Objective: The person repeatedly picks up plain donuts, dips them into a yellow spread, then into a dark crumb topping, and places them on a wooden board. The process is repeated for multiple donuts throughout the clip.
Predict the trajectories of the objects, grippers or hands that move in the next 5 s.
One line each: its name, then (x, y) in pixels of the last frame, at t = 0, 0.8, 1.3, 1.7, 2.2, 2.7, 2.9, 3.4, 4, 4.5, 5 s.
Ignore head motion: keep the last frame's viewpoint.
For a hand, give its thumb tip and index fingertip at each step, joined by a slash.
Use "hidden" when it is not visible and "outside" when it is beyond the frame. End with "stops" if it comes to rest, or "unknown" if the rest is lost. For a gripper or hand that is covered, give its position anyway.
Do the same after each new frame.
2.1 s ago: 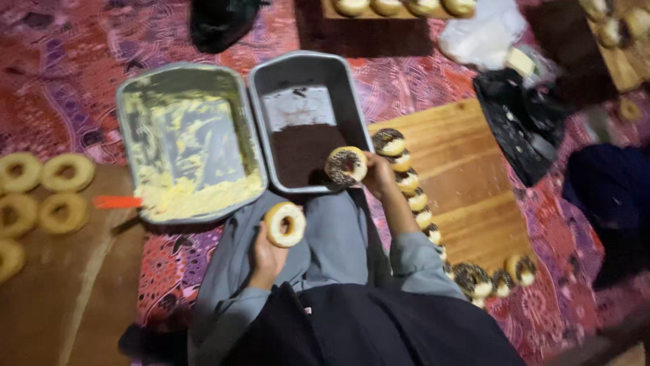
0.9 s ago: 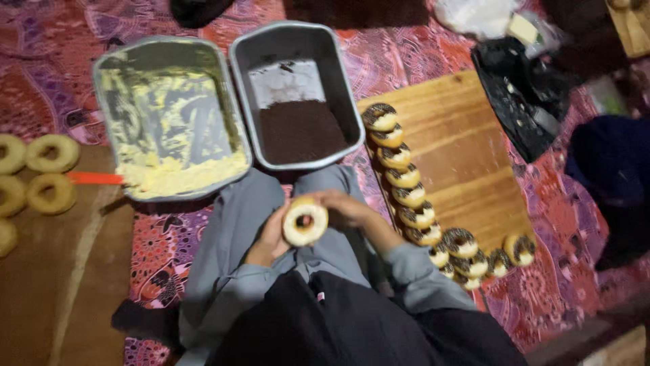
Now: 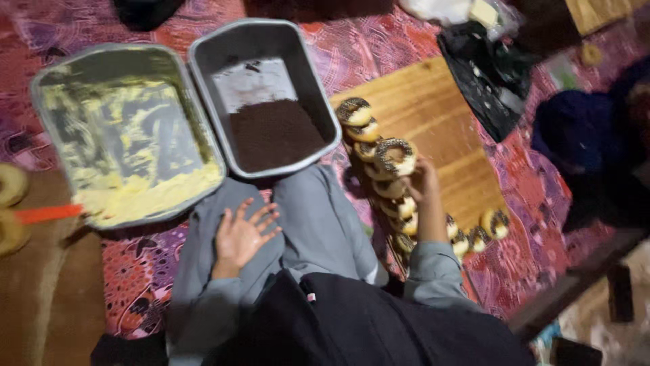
ring donut: (395, 157) (436, 207) stops
ring donut: (6, 185) (6, 185) (6, 185) outside (188, 227) (164, 193) (134, 242) (150, 212) (186, 230) (231, 202) (221, 222)
ring donut: (7, 232) (7, 232) outside outside (167, 267) (177, 234) (167, 248) (167, 241) (184, 244) (221, 229) (227, 235)
left hand: (227, 207)/(251, 199) (69, 294)/(97, 273) outside (9, 180)/outside (172, 268)/(154, 270) (159, 245)/(174, 228) (150, 242)/(164, 219) (141, 243)/(154, 223) (159, 237)/(184, 215) (195, 227)/(215, 205) (201, 226)/(222, 205)
right hand: (415, 159)/(410, 151) (443, 198)/(448, 190) (373, 165)/(376, 156) (337, 173)/(336, 161) (198, 225)/(191, 203) (174, 191)/(162, 183) (174, 243)/(164, 244) (184, 225)/(163, 214) (220, 241)/(195, 221) (244, 219)/(237, 194) (247, 236)/(229, 206)

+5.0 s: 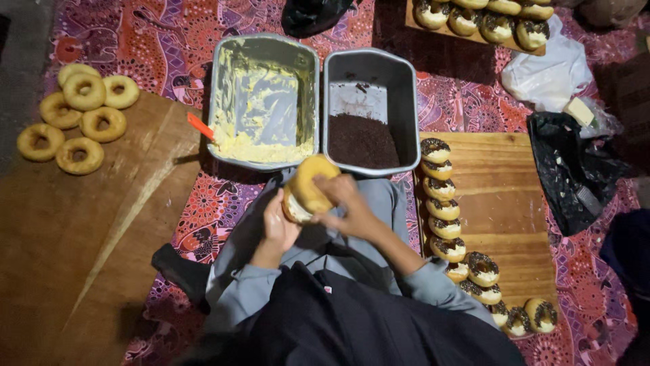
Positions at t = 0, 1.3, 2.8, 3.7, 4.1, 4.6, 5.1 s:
ring donut: (316, 182) (485, 242) (481, 251) stops
ring donut: (299, 205) (318, 208) (400, 165) (476, 236) (478, 231) stops
ring donut: (40, 141) (40, 141) (40, 141) (40, 141) (40, 141) (23, 147) (184, 167)
ring donut: (79, 156) (79, 156) (79, 156) (79, 156) (79, 156) (41, 143) (179, 153)
left hand: (278, 192)/(300, 183) (297, 196)/(318, 196) (304, 188)/(322, 188) (196, 217)/(210, 209) (91, 176)/(104, 190) (41, 143)/(26, 165) (188, 165)/(169, 160)
right hand: (319, 210)/(318, 178) (501, 252)/(497, 244) (419, 160)/(407, 156) (497, 242)/(501, 241) (459, 207)/(464, 198) (423, 186)/(425, 178) (322, 159)/(323, 150)

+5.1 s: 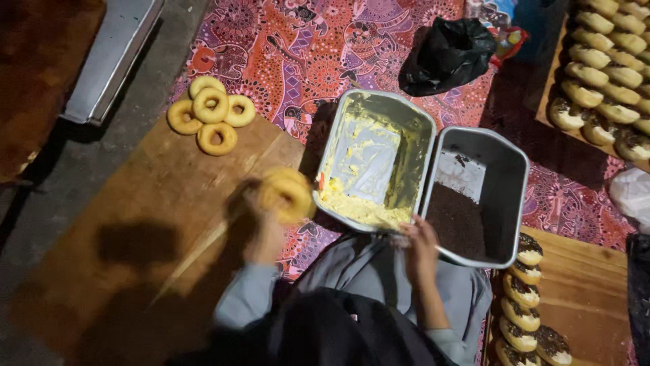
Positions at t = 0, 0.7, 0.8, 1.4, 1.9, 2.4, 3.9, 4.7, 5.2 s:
ring donut: (284, 203) (393, 265) (400, 264) (361, 205) (366, 208) (368, 218) (463, 235) (542, 322) (555, 338)
ring donut: (285, 191) (350, 256) (355, 258) (328, 242) (334, 238) (334, 239) (398, 269) (390, 270) (458, 219)
left hand: (281, 195)/(264, 185) (319, 233)/(342, 229) (324, 239)/(349, 232) (301, 234)/(318, 225) (306, 234)/(322, 224) (308, 233)/(323, 224) (376, 251)/(400, 255) (366, 252)/(387, 257) (382, 249)/(396, 255)
right hand: (413, 230)/(413, 217) (382, 276)/(385, 254) (385, 274)/(390, 249) (356, 199)/(352, 189) (359, 207)/(358, 198) (360, 218)/(361, 209) (474, 239)/(462, 223) (552, 329)/(552, 327) (454, 221)/(451, 210)

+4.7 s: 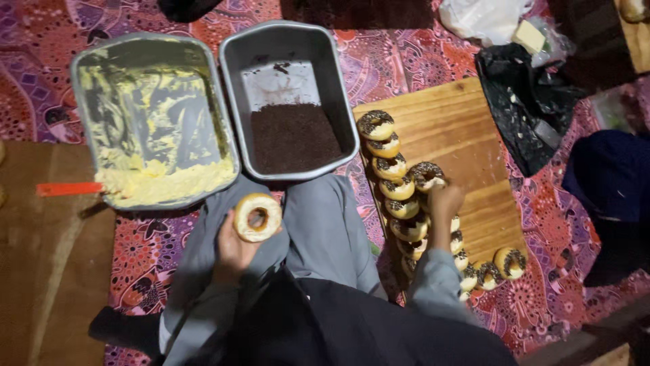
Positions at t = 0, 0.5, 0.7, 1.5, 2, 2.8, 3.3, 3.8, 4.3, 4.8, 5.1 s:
ring donut: (257, 217) (301, 129) (287, 137) (432, 149) (425, 156) (419, 165) stops
ring donut: outside outside outside outside outside outside (13, 188) (76, 245) (244, 219) (165, 176) (149, 213)
ring donut: outside outside outside outside outside outside outside (46, 239) (216, 258) (180, 253) (173, 229)
ring donut: outside outside outside outside outside hidden hidden (39, 285) stops
ring donut: outside outside outside outside outside outside outside (5, 248) (13, 246) stops
left hand: (230, 212)/(258, 204) (241, 202)/(262, 198) (246, 201)/(267, 196) (215, 208)/(237, 201) (88, 252)/(104, 239) (6, 150)/outside (41, 188)/outside (98, 231)/(54, 216) (223, 249)/(218, 228) (162, 246)/(181, 233) (158, 222)/(181, 204)
right hand: (439, 178)/(440, 175) (302, 133)/(299, 122) (286, 147)/(285, 136) (446, 146)/(453, 140) (431, 171)/(436, 166) (388, 177)/(397, 173) (395, 176)/(404, 171) (354, 176)/(353, 166) (264, 205)/(257, 193) (198, 179)/(183, 166) (191, 220)/(179, 200)

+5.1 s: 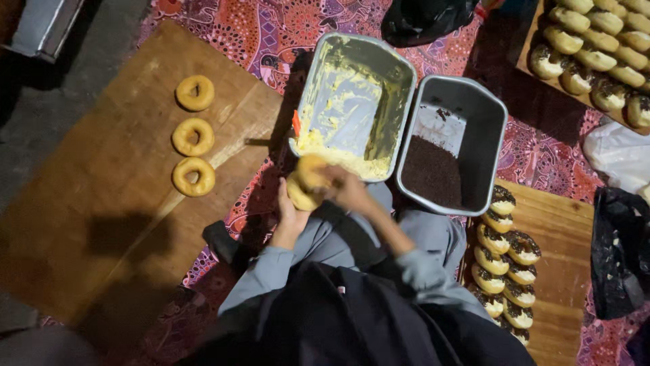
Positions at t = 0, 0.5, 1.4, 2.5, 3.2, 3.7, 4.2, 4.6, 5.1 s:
ring donut: (314, 172) (314, 188) (417, 174) (531, 227) (528, 232) stops
ring donut: (302, 192) (302, 199) (359, 203) (371, 218) (425, 194) (433, 177) (545, 219) (530, 213) (530, 213)
ring donut: (193, 176) (193, 176) (193, 176) (193, 176) (193, 176) (193, 176) (193, 176) (193, 176) (189, 144)
left hand: (281, 179)/(304, 175) (281, 185)/(301, 179) (335, 182)/(358, 185) (346, 198)/(365, 209) (363, 208)/(378, 211) (361, 203)/(378, 205) (355, 203)/(373, 206) (246, 202)/(263, 201) (191, 148)/(164, 157)
right hand: (320, 193)/(319, 173) (324, 204)/(318, 187) (411, 191)/(415, 168) (542, 231)/(550, 230) (433, 196)/(423, 186) (431, 182)/(429, 174) (551, 224)/(558, 222) (527, 235)/(529, 234) (487, 250)/(492, 245)

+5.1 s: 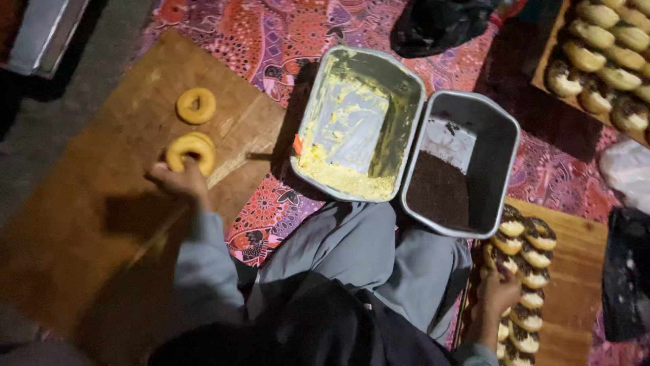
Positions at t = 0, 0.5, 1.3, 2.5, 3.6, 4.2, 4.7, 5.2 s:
ring donut: (190, 156) (317, 209) (307, 208) (341, 233) (386, 250) (371, 244) (368, 238) (392, 256)
ring donut: (199, 141) (304, 206) (328, 177) (378, 247) (435, 193) (559, 327) outside outside
left hand: (193, 158)/(166, 166) (313, 212)/(292, 202) (283, 194)/(304, 191) (320, 208)/(341, 204) (356, 226)/(374, 229) (335, 219)/(351, 232) (333, 210)/(350, 221) (356, 226)/(375, 234)
right hand: (493, 269)/(498, 263) (341, 238)/(348, 215) (342, 183)/(333, 168) (373, 258)/(373, 240) (434, 199)/(432, 188) (569, 348)/(575, 338) outside outside

